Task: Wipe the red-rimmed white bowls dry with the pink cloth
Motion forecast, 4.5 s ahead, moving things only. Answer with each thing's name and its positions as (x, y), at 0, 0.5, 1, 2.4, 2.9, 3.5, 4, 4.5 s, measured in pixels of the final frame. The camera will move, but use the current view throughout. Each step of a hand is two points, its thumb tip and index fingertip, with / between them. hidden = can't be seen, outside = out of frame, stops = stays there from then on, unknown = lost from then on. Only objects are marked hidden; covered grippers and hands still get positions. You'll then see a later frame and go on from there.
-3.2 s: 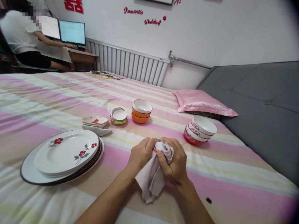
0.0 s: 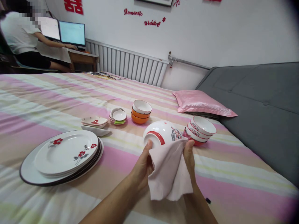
red-rimmed white bowl: (163, 138) (162, 137) (170, 140) (167, 139) (167, 140) (168, 146) (164, 148) (162, 144)
pink cloth: (169, 171) (157, 162) (174, 169) (164, 162) (165, 172) (179, 176) (170, 167) (167, 162)
right hand: (188, 140)/(172, 141) (168, 145)/(177, 134) (178, 144)/(186, 138) (174, 149)/(181, 139) (177, 151)/(183, 142) (175, 150)/(182, 142) (170, 147)/(178, 138) (173, 145)/(176, 131)

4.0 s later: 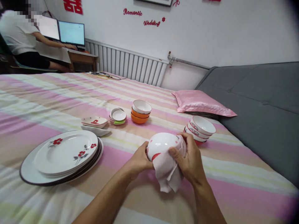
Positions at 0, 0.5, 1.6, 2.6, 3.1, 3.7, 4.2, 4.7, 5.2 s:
red-rimmed white bowl: (164, 148) (162, 144) (162, 143) (155, 132) (159, 134) (161, 147) (160, 140) (159, 136) (157, 133)
pink cloth: (169, 167) (166, 161) (175, 166) (159, 164) (159, 167) (180, 175) (171, 170) (165, 165) (159, 164)
left hand: (163, 168)/(158, 145) (163, 164)/(157, 142) (163, 162)/(156, 138) (155, 147)/(161, 144) (154, 147)/(166, 149) (160, 165)/(155, 135) (158, 153)/(155, 135) (157, 145)/(162, 142) (154, 142)/(166, 143)
right hand: (169, 147)/(178, 137) (173, 144)/(176, 131) (173, 157)/(177, 128) (161, 151)/(173, 130) (161, 154)/(170, 137) (175, 163)/(174, 137) (169, 157)/(171, 137) (165, 152)/(170, 135) (160, 153)/(169, 140)

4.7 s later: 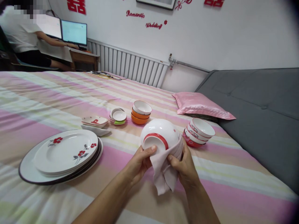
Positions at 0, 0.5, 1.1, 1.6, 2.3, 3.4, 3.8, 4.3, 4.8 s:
red-rimmed white bowl: (159, 137) (158, 135) (161, 148) (161, 147) (162, 149) (160, 136) (160, 136) (166, 139) (164, 150)
pink cloth: (165, 167) (159, 165) (176, 174) (175, 171) (177, 174) (163, 168) (162, 166) (173, 172) (183, 176)
left hand: (158, 146)/(162, 143) (154, 143)/(166, 144) (160, 163)/(154, 139) (161, 163)/(154, 138) (162, 165)/(155, 138) (156, 145)/(158, 142) (156, 143)/(161, 144) (164, 154)/(160, 138) (160, 166)/(156, 137)
right hand: (166, 154)/(170, 136) (160, 154)/(170, 141) (172, 163)/(172, 140) (176, 155)/(175, 133) (172, 161)/(173, 143) (166, 152)/(170, 139) (163, 152)/(171, 139) (174, 157)/(178, 140) (177, 166)/(177, 144)

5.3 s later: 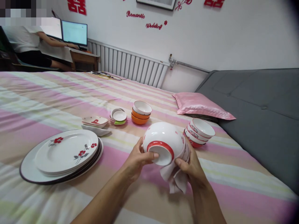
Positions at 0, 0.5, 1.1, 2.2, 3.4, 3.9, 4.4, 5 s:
red-rimmed white bowl: (163, 142) (162, 138) (164, 136) (163, 143) (158, 134) (160, 135) (149, 140) (144, 139)
pink cloth: (177, 172) (168, 169) (169, 171) (179, 172) (158, 166) (159, 165) (150, 157) (165, 151)
left hand: (159, 155)/(155, 137) (158, 147)/(161, 144) (163, 151)/(166, 146) (160, 155)/(153, 137) (153, 140)/(164, 141) (150, 138)/(163, 148) (149, 139)/(148, 143) (141, 137)/(140, 136)
right hand: (174, 158)/(175, 140) (168, 154)/(171, 134) (169, 156)/(171, 137) (175, 159)/(171, 137) (157, 155)/(163, 138) (156, 155)/(160, 145) (157, 161)/(145, 154) (176, 157)/(166, 147)

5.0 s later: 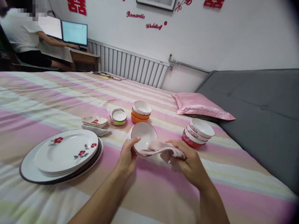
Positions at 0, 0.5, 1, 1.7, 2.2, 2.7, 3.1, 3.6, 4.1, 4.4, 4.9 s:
red-rimmed white bowl: (143, 139) (146, 141) (155, 149) (156, 149) (152, 145) (157, 151) (159, 152) (160, 153) (160, 152) (160, 153) (151, 147)
pink cloth: (164, 151) (172, 156) (160, 152) (169, 164) (158, 159) (160, 166) (159, 165) (162, 167) (159, 162) (161, 164) (174, 156)
left hand: (141, 137)/(139, 136) (146, 140)/(142, 138) (154, 145)/(152, 146) (158, 148)/(154, 144) (152, 143)/(149, 142) (163, 154)/(153, 142) (163, 152)/(154, 143) (165, 156)/(157, 145) (160, 150)/(155, 145) (160, 150)/(154, 146) (151, 142)/(146, 142)
right hand: (175, 157)/(165, 147) (180, 154)/(172, 155) (163, 153)/(166, 143) (173, 146)/(172, 138) (166, 155)/(162, 151) (161, 158)/(157, 149) (164, 152)/(160, 142) (157, 151)/(159, 140) (161, 167)/(154, 165) (164, 172)/(155, 170) (176, 155)/(174, 154)

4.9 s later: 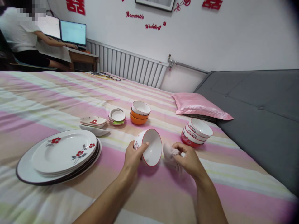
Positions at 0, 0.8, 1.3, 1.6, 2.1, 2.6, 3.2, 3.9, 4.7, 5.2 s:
red-rimmed white bowl: (149, 147) (159, 159) (160, 167) (162, 175) (162, 167) (160, 160) (155, 151) (155, 155) (153, 158) (151, 159)
pink cloth: (172, 156) (162, 149) (155, 148) (160, 156) (169, 152) (172, 148) (165, 149) (170, 148) (163, 149) (161, 149)
left hand: (149, 142)/(144, 142) (158, 153)/(158, 150) (159, 157)/(159, 157) (161, 166)/(158, 163) (160, 164)/(159, 154) (159, 159)/(157, 147) (154, 154)/(150, 139) (159, 154)/(151, 142) (151, 158)/(155, 148) (150, 159)/(154, 148)
right hand: (174, 155)/(172, 154) (167, 145)/(169, 136) (159, 153)/(152, 139) (164, 153)/(154, 148) (171, 154)/(162, 144) (168, 146)/(166, 140) (159, 146)/(159, 144) (163, 148)/(162, 144) (160, 153)/(158, 145) (159, 154)/(157, 141)

